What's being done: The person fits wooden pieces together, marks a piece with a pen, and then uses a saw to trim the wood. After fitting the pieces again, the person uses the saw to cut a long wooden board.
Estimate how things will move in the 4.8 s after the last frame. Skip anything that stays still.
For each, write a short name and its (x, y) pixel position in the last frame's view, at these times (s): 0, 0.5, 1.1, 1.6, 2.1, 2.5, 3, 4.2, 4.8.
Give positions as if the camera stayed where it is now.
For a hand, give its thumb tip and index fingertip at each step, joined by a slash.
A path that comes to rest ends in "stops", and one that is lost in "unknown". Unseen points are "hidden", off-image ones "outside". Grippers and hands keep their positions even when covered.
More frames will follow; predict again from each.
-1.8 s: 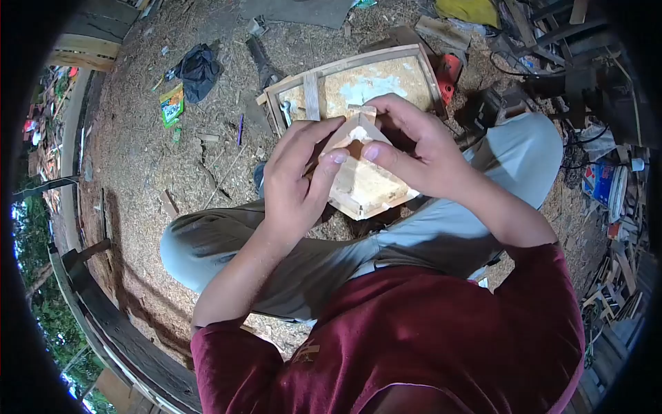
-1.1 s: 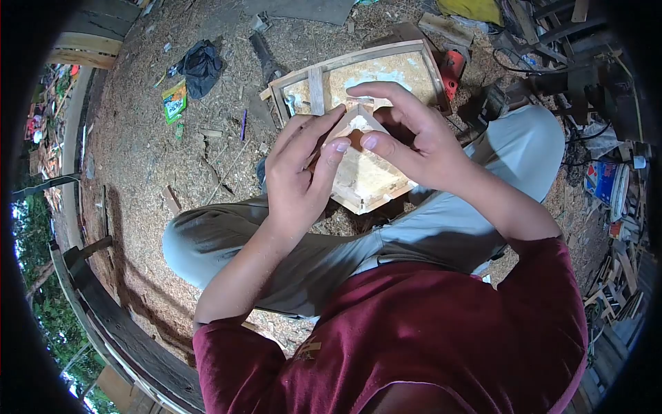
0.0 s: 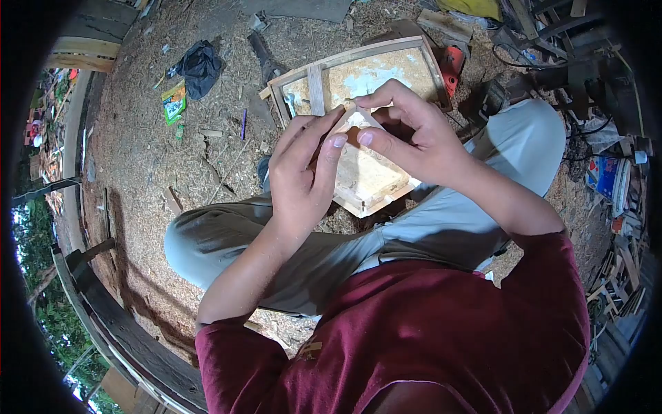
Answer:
right hand: (361, 139)/(362, 111) (362, 144)/(358, 107) (361, 145)/(359, 116) (357, 141)/(360, 121) (358, 138)/(354, 111) (357, 133)/(349, 100) (357, 133)/(348, 99) (359, 129)/(355, 104) (358, 130)/(359, 109)

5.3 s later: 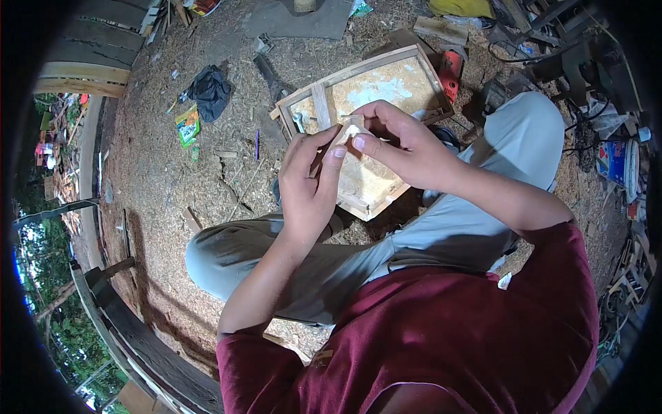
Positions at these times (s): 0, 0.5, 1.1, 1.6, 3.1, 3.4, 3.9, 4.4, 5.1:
small square wooden box: (363, 175) (363, 175) (363, 175) (362, 174) (375, 153) (362, 151) (335, 157) (321, 161) (313, 162)
short thin wooden piece: (352, 119) (352, 118) (353, 118) (353, 118) (380, 113) (369, 90) (344, 104) (354, 114) (349, 112)
left hand: (339, 148)/(334, 134) (341, 150)/(334, 134) (341, 148)/(335, 132) (341, 148)/(335, 134) (361, 187)/(342, 157) (354, 174)/(343, 152) (298, 141)/(308, 130) (286, 135)/(300, 131) (279, 132)/(296, 126)
right hand: (358, 143)/(353, 126) (357, 143)/(350, 124) (357, 142)/(349, 118) (356, 142)/(347, 123) (425, 141)/(382, 88) (403, 122)/(374, 84) (351, 124)/(352, 110) (361, 140)/(335, 105) (355, 129)/(333, 107)

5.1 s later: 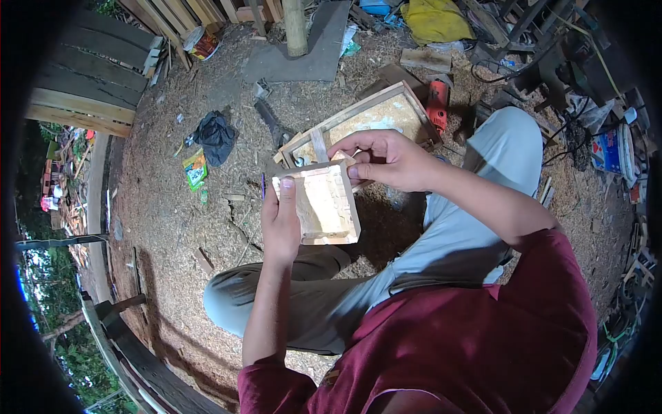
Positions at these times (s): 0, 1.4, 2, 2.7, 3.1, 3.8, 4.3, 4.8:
small square wooden box: (317, 205) (322, 205) (322, 207) (321, 207) (319, 205) (321, 205) (327, 205) (330, 206)
short thin wooden piece: (343, 158) (350, 159) (351, 163) (349, 159) (347, 161) (345, 160) (354, 165) (355, 175)
left hand: (285, 180)/(299, 173) (290, 181)/(304, 174) (289, 181)/(303, 175) (289, 182)/(301, 176) (288, 182)/(295, 175) (289, 184)/(298, 178) (300, 187)/(303, 177) (323, 209)/(309, 185)
right hand: (350, 173)/(330, 155) (355, 174)/(334, 156) (359, 180)/(336, 161) (359, 177)/(340, 156) (358, 173)/(352, 164) (357, 171)/(350, 166) (354, 184)/(358, 168) (360, 201)/(358, 174)

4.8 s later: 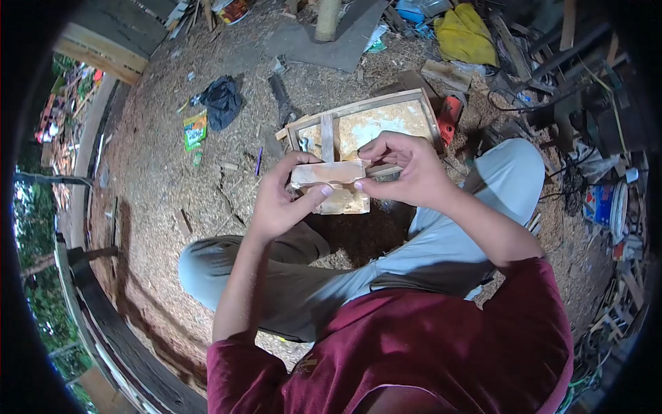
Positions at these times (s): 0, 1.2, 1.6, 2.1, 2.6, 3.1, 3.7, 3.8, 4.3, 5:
small square wooden box: (333, 187) (348, 240) (339, 238) (260, 219) (210, 219) (204, 212) (219, 206) (227, 235) (350, 204) (347, 38)
short thin wooden piece: (364, 162) (342, 195) (333, 196) (237, 184) hidden hidden (186, 160) (182, 186) (305, 87) hidden
purple striped pen: (259, 161) (259, 161) (259, 161) (259, 161) (259, 161) (258, 161) (224, 23) (240, 1) (568, 103) (466, 51)
left hand: (325, 189)/(316, 163) (354, 215)/(346, 212) (344, 218)/(337, 215) (246, 203)/(245, 199) (206, 206)/(201, 206) (205, 196)/(198, 201) (206, 192)/(198, 187) (217, 227)/(200, 216) (342, 169)/(322, 123) (302, 10)/(333, 17)
right hand: (363, 188)/(368, 163) (352, 203)/(352, 196) (340, 192)/(340, 194) (267, 162)/(269, 167) (256, 171)/(256, 168) (259, 168)/(261, 169) (194, 27)/(205, 28) (172, 32)/(190, 9) (577, 129)/(573, 69) (458, 41)/(438, 42)

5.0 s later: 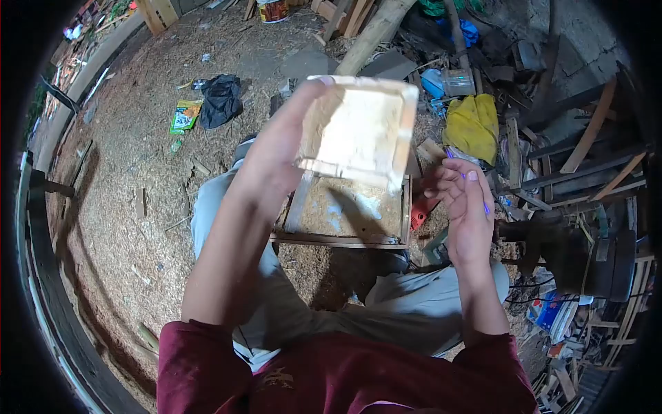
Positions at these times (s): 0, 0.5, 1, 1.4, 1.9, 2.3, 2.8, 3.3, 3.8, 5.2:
small square wooden box: (359, 131) (383, 134) (387, 142) (386, 144) (388, 146) (388, 147) (385, 151) (390, 164) (396, 196) (405, 217)
short thin wooden piece: hidden hidden hidden hidden hidden hidden hidden (366, 104) (390, 130) (414, 161)
purple striped pen: (470, 182) (470, 189) (461, 188) (457, 192) (458, 194) (458, 196) (458, 195) (488, 184) (468, 186) (478, 215)
left hand: (328, 81)/(357, 97) (350, 90)/(378, 99) (352, 95)/(385, 105) (348, 92)/(381, 104) (353, 93)/(387, 106) (352, 91)/(389, 105) (353, 90)/(389, 102) (383, 154)/(373, 120) (409, 168)/(389, 161) (415, 209)/(410, 185)
right hand: (468, 173)/(447, 164) (417, 206)/(455, 165) (406, 209)/(448, 160) (401, 214)/(446, 164) (402, 216)/(444, 163) (405, 216)/(445, 164) (405, 217)/(444, 169) (466, 185)/(471, 157) (440, 191)/(446, 160) (464, 206)/(472, 195)

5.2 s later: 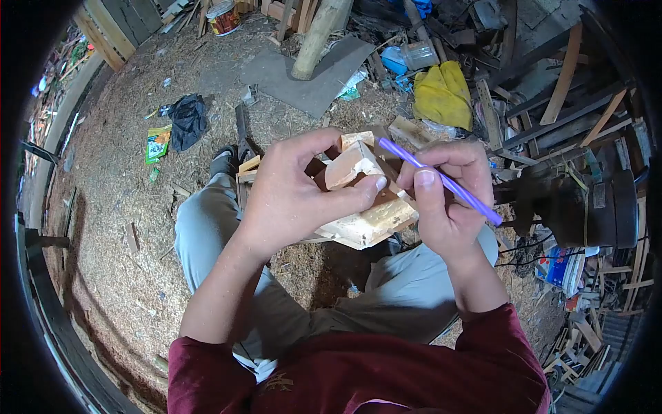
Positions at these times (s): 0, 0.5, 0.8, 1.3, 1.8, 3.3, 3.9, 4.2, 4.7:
small square wooden box: (360, 199) (359, 202) (358, 203) (358, 202) (361, 206) (355, 208) (354, 212) (357, 212) (357, 208)
short thin wooden piece: (358, 139) (360, 143) (359, 144) (356, 141) (361, 145) (368, 165) (368, 166) (369, 164) (364, 162)
purple striped pen: (440, 181) (438, 180) (436, 180) (437, 188) (437, 185) (425, 172) (414, 176) (425, 172) (438, 168)
left hand: (368, 188)/(359, 165) (376, 189)/(350, 176) (376, 189)/(350, 176) (363, 190)/(360, 165) (366, 194)/(364, 169) (370, 208)/(343, 177) (368, 211)/(346, 179) (368, 209)/(347, 178) (369, 203)/(348, 180)
right hand: (416, 174)/(425, 160) (408, 172)/(418, 160) (405, 174)/(412, 161) (402, 176)/(412, 170) (401, 177)/(410, 170) (378, 176)/(396, 167) (372, 182)/(391, 172) (383, 172)/(396, 167) (401, 163)/(402, 159)

